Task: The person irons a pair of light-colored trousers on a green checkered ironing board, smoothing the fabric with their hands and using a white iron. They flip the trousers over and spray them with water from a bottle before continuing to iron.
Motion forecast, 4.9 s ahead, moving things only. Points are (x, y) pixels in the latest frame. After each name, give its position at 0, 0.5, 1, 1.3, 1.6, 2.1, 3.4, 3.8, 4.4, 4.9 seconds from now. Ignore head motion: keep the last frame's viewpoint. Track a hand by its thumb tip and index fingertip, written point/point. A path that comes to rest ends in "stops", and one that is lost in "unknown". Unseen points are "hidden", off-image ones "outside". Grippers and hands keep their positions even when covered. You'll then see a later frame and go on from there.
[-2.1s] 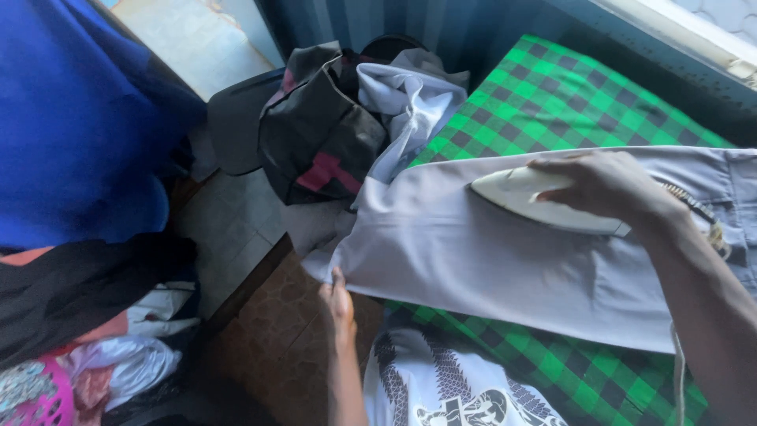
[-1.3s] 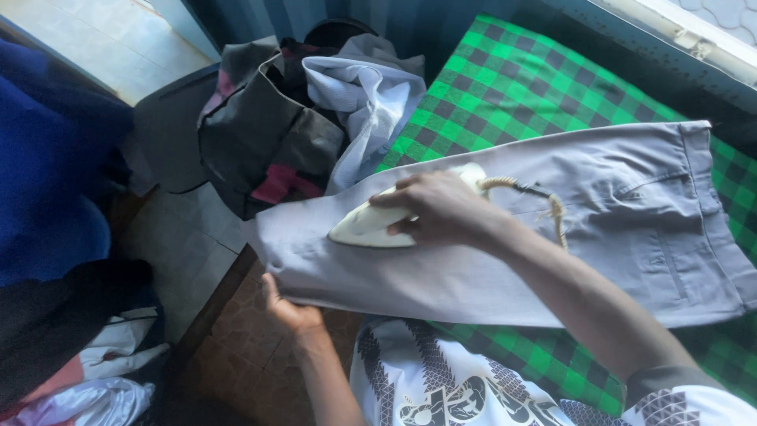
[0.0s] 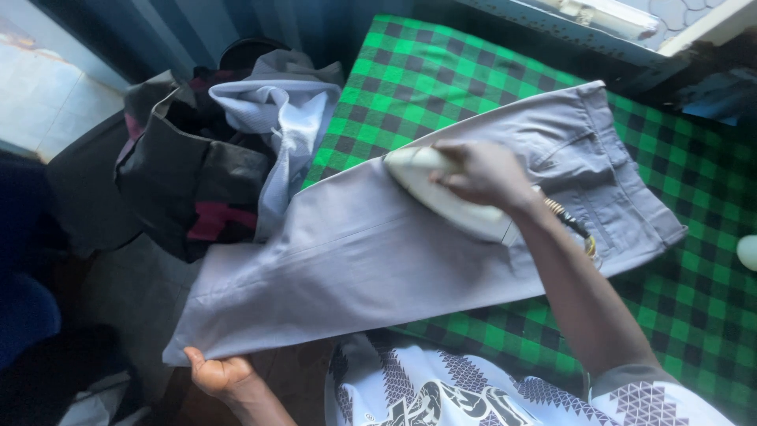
white clothes iron: (452, 192) (566, 271) outside (728, 207) (724, 214) hidden (699, 213) (645, 200) (432, 253) (468, 230)
light grey trousers: (426, 237) (453, 218) (477, 212) (489, 209) (504, 213) (482, 213) (486, 214) (491, 223) (484, 208) (452, 212)
left hand: (185, 349)/(191, 327) (237, 282)/(257, 269) unknown
right hand: (434, 181)/(431, 152) (552, 270)/(542, 234) outside outside (739, 231)/(741, 233) (423, 159)/(418, 148) (723, 227)/(725, 223) (635, 199)/(650, 187) (420, 268)/(428, 241) (461, 233)/(468, 212)

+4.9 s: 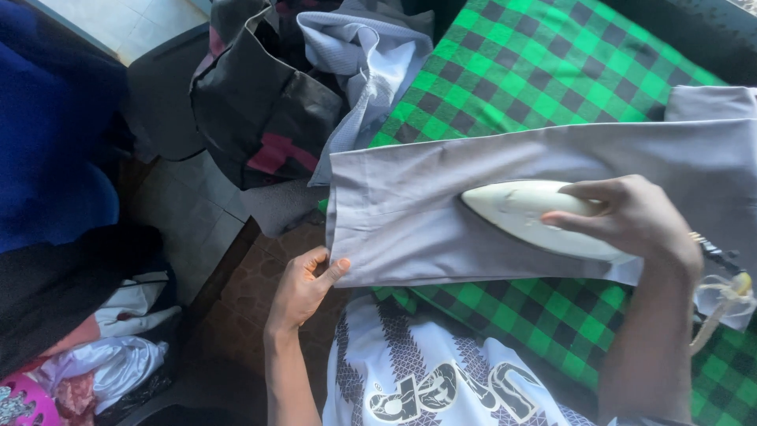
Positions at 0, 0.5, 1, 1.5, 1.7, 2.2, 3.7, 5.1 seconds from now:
white clothes iron: (550, 219) (513, 224) (451, 219) (493, 168) (466, 171) (471, 171) (630, 256) outside
light grey trousers: (544, 195) (531, 193) (527, 199) (528, 220) (532, 220) (525, 211) (557, 225) (536, 190)
left hand: (350, 258)/(319, 278) (329, 258)/(338, 238) (329, 237)/(338, 236) (306, 203)/(323, 209) (330, 158)/(319, 174) (307, 154)/(312, 179) (396, 254)/(403, 253) (640, 209)/(648, 206)
right hand: (543, 221)/(554, 199) (513, 237)/(529, 218) (433, 245)/(420, 211) (477, 176)/(464, 156) (443, 178)/(431, 152) (443, 172)/(434, 146) (636, 224)/(638, 197) outside

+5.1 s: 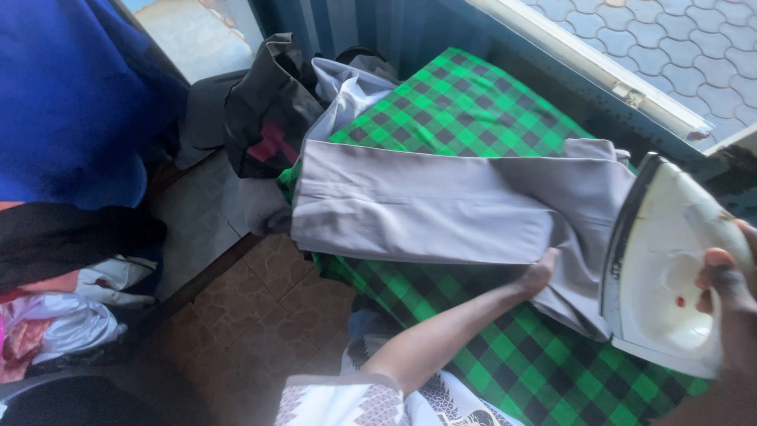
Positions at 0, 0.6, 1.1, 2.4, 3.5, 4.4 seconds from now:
white clothes iron: (674, 270) (526, 226) (414, 201) (445, 202) (425, 207) (414, 225)
light grey trousers: (467, 211) (459, 200) (474, 190) (410, 120) (415, 132) (458, 185)
left hand: (556, 246)/(567, 248) (368, 272)/(361, 267) (308, 188)/(303, 187) (303, 206)/(298, 222) (318, 198)/(316, 196) (331, 183)/(317, 162)
right hand: (712, 253)/(718, 234) (532, 210)/(540, 181) (400, 181)/(398, 162) (438, 211)/(437, 196) (400, 226)/(396, 206) (384, 224)/(380, 207)

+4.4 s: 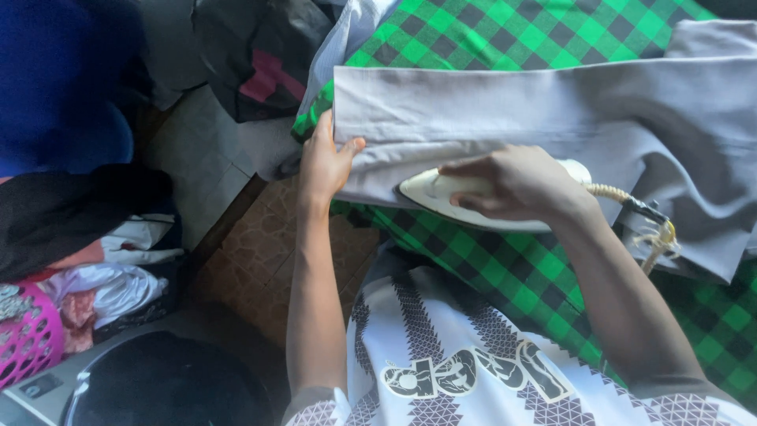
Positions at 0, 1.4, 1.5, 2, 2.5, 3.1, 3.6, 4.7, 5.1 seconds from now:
white clothes iron: (491, 195) (426, 194) (429, 196) (431, 208) (475, 222) (537, 222) (516, 216) (561, 206) (560, 177)
light grey trousers: (550, 136) (540, 163) (545, 157) (565, 163) (587, 163) (553, 148) (542, 136) (578, 164) (558, 138)
left hand: (364, 139)/(341, 111) (362, 126)/(343, 97) (361, 128)/(343, 100) (367, 126)/(348, 103) (370, 121)/(344, 102) (367, 121)/(342, 111) (367, 122)/(343, 112) (374, 134)/(360, 127) (387, 69)/(347, 47)
right hand: (454, 199)/(441, 173) (400, 197)/(423, 172) (406, 195)/(428, 172) (391, 216)/(418, 187) (427, 216)/(456, 190) (480, 204)/(523, 198) (460, 197)/(496, 189) (526, 175)/(578, 179) (525, 154)/(567, 139)

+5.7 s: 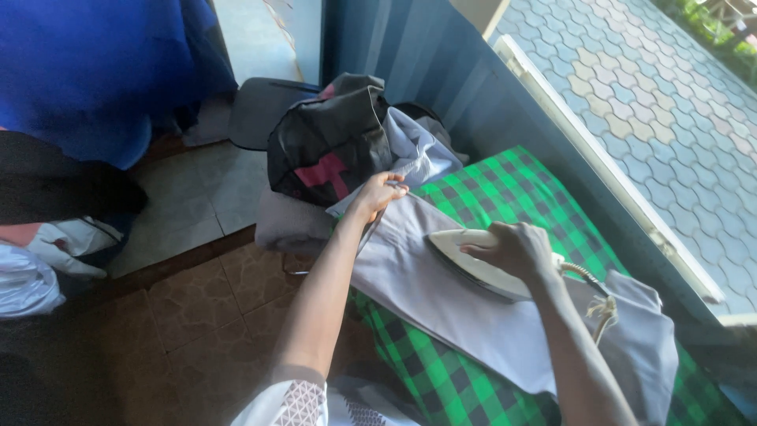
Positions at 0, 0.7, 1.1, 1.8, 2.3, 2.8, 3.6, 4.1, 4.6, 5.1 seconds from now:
white clothes iron: (487, 260) (459, 234) (458, 243) (443, 233) (527, 301) (427, 269) (404, 265) (403, 278) (445, 252) (484, 304)
light grey trousers: (509, 302) (524, 309) (529, 324) (530, 312) (511, 308) (524, 312) (525, 312) (513, 310) (513, 306) (511, 304)
left hand: (410, 188)/(408, 176) (383, 192)/(377, 183) (393, 212)/(384, 190) (394, 223)/(380, 204) (388, 222)/(381, 191) (376, 206)/(369, 195) (367, 230)/(369, 219) stops
right hand: (464, 249)/(492, 237) (433, 192)/(454, 204) (440, 207)/(463, 216) (428, 201)/(452, 211) (512, 269)/(539, 278) (418, 229)/(440, 256) (410, 221)/(436, 222) (417, 231)/(424, 223) (460, 207)/(470, 201) (506, 268)/(516, 263)

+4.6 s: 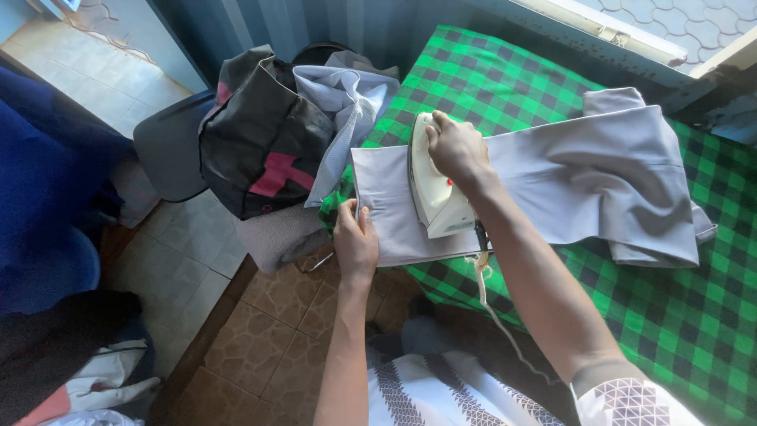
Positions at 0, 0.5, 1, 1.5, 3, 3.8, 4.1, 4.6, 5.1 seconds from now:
white clothes iron: (440, 178) (502, 201) (501, 216) (406, 177) (410, 213) (417, 192) (375, 169) (474, 234) (385, 223)
light grey trousers: (532, 189) (529, 189) (533, 190) (537, 188) (531, 190) (522, 193) (517, 190) (511, 190) (521, 190)
left hand: (362, 208)/(357, 200) (361, 210)/(356, 200) (357, 209)/(359, 205) (360, 223)/(367, 233) (369, 239)/(376, 249) (373, 242)/(380, 252) (375, 250)/(386, 257) (374, 256)/(387, 266) (370, 257)/(381, 258)
right hand: (429, 128)/(434, 115) (503, 157)/(508, 146) (499, 166)/(503, 153) (389, 128)/(392, 115) (393, 184)/(383, 159) (398, 176)/(394, 155) (346, 158)/(356, 139) (445, 227)/(448, 207) (355, 227)/(354, 202)

